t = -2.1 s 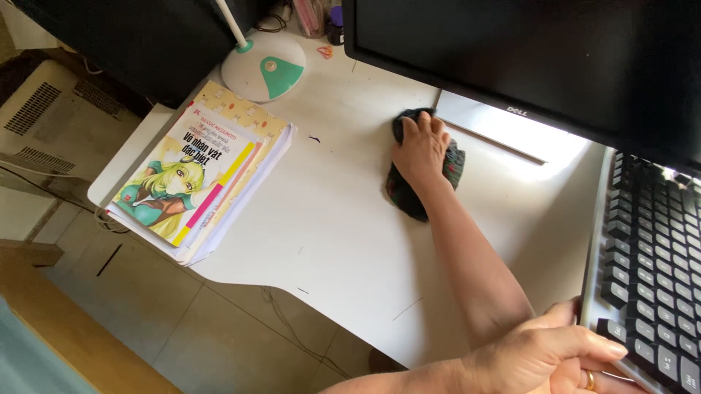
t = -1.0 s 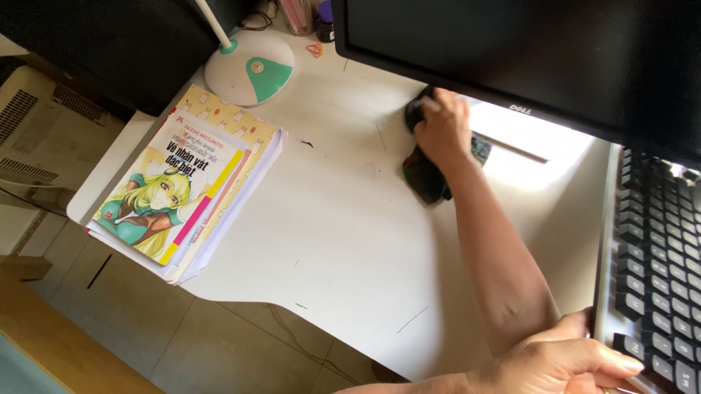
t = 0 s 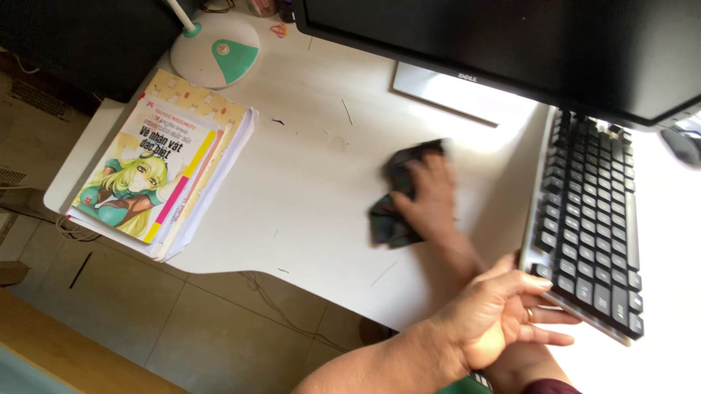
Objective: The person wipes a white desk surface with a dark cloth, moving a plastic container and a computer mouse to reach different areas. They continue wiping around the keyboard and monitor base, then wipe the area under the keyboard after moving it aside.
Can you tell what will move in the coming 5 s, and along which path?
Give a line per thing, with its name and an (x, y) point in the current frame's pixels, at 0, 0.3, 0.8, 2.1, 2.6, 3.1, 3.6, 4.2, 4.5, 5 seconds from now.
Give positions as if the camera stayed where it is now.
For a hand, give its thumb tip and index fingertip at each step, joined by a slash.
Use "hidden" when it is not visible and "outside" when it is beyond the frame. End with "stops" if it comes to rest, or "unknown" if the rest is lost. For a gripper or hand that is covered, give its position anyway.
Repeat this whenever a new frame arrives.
dark cleaning cloth: (407, 197) (417, 211) (402, 259) (341, 261) (338, 264) (394, 267) (436, 255) (405, 232) (411, 225) (375, 158)
black computer keyboard: (588, 217) (581, 220) (594, 222) (562, 210) (553, 217) stops
left hand: (544, 286)/(552, 267) (540, 288)/(541, 272) (556, 298)/(549, 276) (514, 277)/(467, 261) (510, 290)/(463, 269) (501, 331)/(499, 307) (488, 307)/(485, 292) (303, 264)/(303, 246) (273, 246)/(272, 231) (270, 239)/(269, 225)
right hand: (397, 196)/(410, 163) (393, 235)/(398, 204) (376, 262)/(390, 220) (327, 267)/(320, 236) (325, 270)/(316, 239) (396, 253)/(393, 227) (420, 269)/(434, 231) (389, 236)/(397, 209) (398, 228)/(404, 203) (361, 164)/(366, 139)

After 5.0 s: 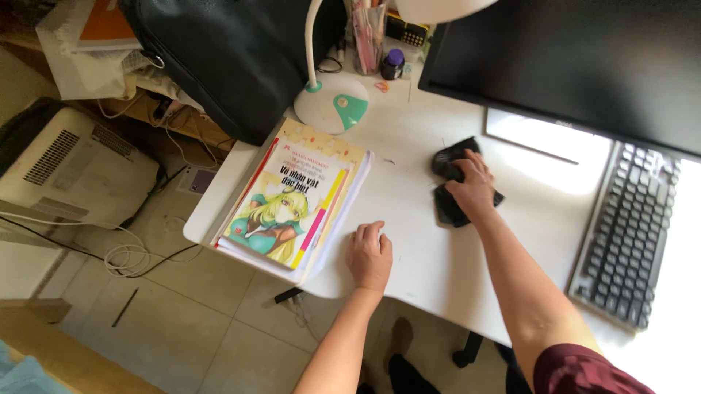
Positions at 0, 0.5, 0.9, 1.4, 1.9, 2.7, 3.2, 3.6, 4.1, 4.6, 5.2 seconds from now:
dark cleaning cloth: (461, 181) (467, 141) (447, 149) (465, 128) (429, 152) (418, 148) (403, 128) (422, 183) (396, 144) (434, 182) (412, 161)
left hand: (381, 239)/(382, 226) (371, 228)/(376, 219) (369, 230)/(375, 220) (366, 226)/(371, 216) (363, 227)/(369, 217) (362, 227)/(369, 218) (366, 226)/(373, 217) stops
right hand: (449, 184)/(453, 164) (463, 125)/(473, 116) (448, 153)/(444, 127) (462, 109)/(473, 102) (429, 150)/(415, 137) (417, 147)/(405, 139) (402, 126)/(393, 116) (416, 179)/(406, 178) (389, 143)/(378, 140) (445, 174)/(430, 171) (398, 157)/(391, 160)

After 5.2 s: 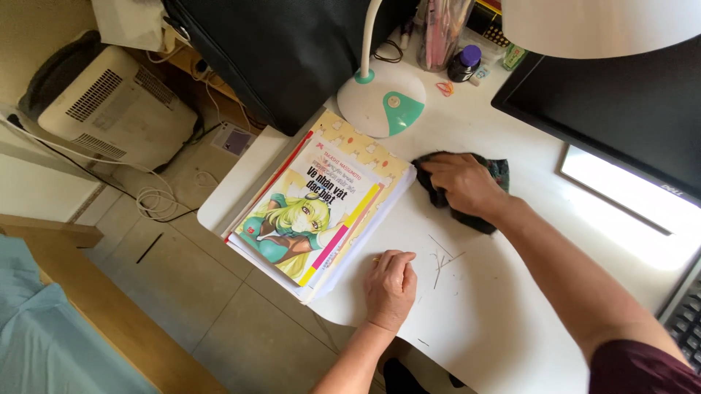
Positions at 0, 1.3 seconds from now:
dark cleaning cloth: (464, 190) (456, 164)
right hand: (448, 183)/(438, 185) (438, 158)/(431, 155)

